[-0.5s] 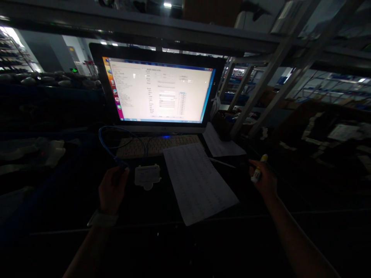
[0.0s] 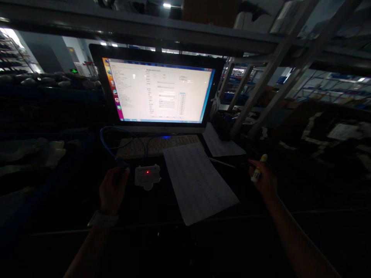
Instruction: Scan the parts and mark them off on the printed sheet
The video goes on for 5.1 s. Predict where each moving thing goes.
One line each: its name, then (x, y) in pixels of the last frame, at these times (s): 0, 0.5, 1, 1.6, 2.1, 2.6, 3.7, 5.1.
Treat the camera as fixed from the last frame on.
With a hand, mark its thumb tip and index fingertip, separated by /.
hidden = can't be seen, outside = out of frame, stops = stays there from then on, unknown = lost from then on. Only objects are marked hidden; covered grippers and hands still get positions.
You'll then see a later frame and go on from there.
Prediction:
blue cable: (104, 144) (105, 144) (105, 144) (105, 143) (104, 142) (98, 142) (99, 141) (86, 143)
yellow marker: (259, 169) (259, 170) (259, 169) (259, 169) (259, 169) (259, 170) (259, 174) (205, 161)
printed sheet: (197, 182) (197, 182) (197, 182) (197, 182) (197, 182) (197, 182) (197, 182) (201, 208)
left hand: (129, 171)/(122, 171) (129, 172)/(123, 171) (129, 172)/(122, 171) (129, 171)/(122, 170) (129, 172)/(123, 171) (125, 170)/(120, 170) (120, 169)/(115, 168) (118, 170)/(112, 169)
right hand: (250, 169)/(248, 162) (249, 169)/(247, 162) (249, 169)/(248, 162) (250, 169)/(248, 162) (250, 168)/(249, 162) (249, 168)/(249, 161) (248, 174)/(247, 165) (197, 165)/(194, 157)

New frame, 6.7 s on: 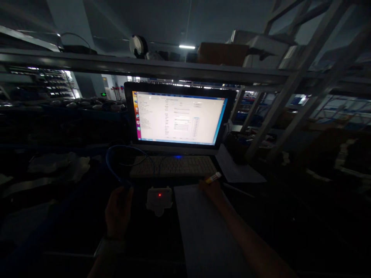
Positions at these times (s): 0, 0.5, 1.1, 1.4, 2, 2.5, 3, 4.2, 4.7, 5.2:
yellow marker: (212, 179) (210, 179) (210, 179) (210, 179) (210, 178) (226, 177) (230, 190) (237, 185) (233, 182) (221, 179)
right hand: (200, 180)/(203, 185) (200, 180)/(203, 184) (199, 181)/(203, 185) (199, 181)/(203, 184) (199, 181)/(203, 184) (218, 176)/(221, 182) (227, 194)/(230, 192) (236, 170)/(237, 190) (234, 171)/(231, 183) (208, 173)/(208, 180)

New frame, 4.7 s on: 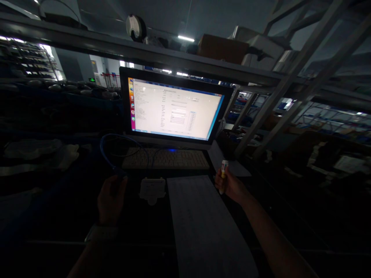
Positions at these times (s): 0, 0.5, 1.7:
yellow marker: (223, 175) (212, 172) (214, 170)
right hand: (226, 164)/(221, 176) (201, 167)/(200, 173) (205, 170)/(207, 174)

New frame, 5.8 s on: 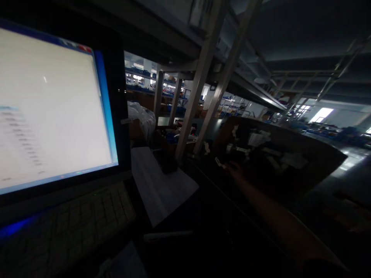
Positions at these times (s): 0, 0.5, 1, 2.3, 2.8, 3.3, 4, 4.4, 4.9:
white plastic module with LED: (220, 163) (223, 191) hidden hidden hidden hidden hidden hidden hidden
right hand: (224, 162)/(227, 161) (229, 198)/(235, 199) unknown

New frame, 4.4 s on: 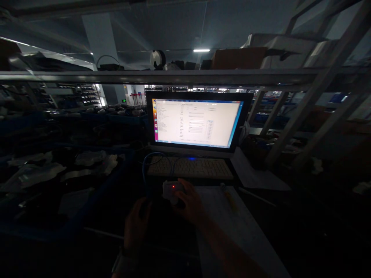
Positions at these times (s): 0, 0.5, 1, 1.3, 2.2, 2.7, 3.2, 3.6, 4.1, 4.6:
blue cable: (143, 168) (140, 168) (137, 169) (138, 169) (138, 168) (138, 168) (138, 168) (138, 165) (165, 156) (168, 157)
left hand: (150, 203)/(148, 200) (149, 203)/(147, 198) (149, 202)/(144, 195) (149, 202)/(146, 195) (150, 202)/(145, 196) (150, 202)/(145, 196) (150, 202)/(145, 196) (150, 199)/(146, 193) (165, 185)/(163, 178) (167, 185)/(165, 179)
right hand: (173, 205)/(172, 194) (173, 204)/(172, 194) (173, 205)/(172, 193) (173, 204)/(172, 193) (173, 205)/(172, 193) (173, 204)/(172, 194) (173, 204)/(173, 192) (174, 204)/(173, 189) (174, 205)/(173, 187) (175, 213)/(177, 187)

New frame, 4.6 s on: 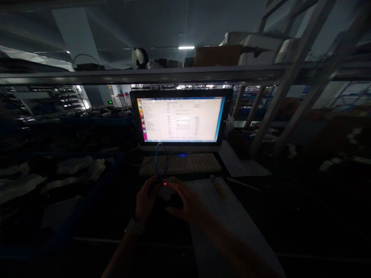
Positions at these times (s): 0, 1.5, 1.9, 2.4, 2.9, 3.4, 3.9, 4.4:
right hand: (167, 210)/(167, 185) (267, 193)/(266, 185) (267, 193)/(265, 186) (267, 193)/(265, 186) (267, 193)/(265, 186) (267, 193)/(264, 186) (259, 185)/(260, 185) (211, 186)/(223, 193)

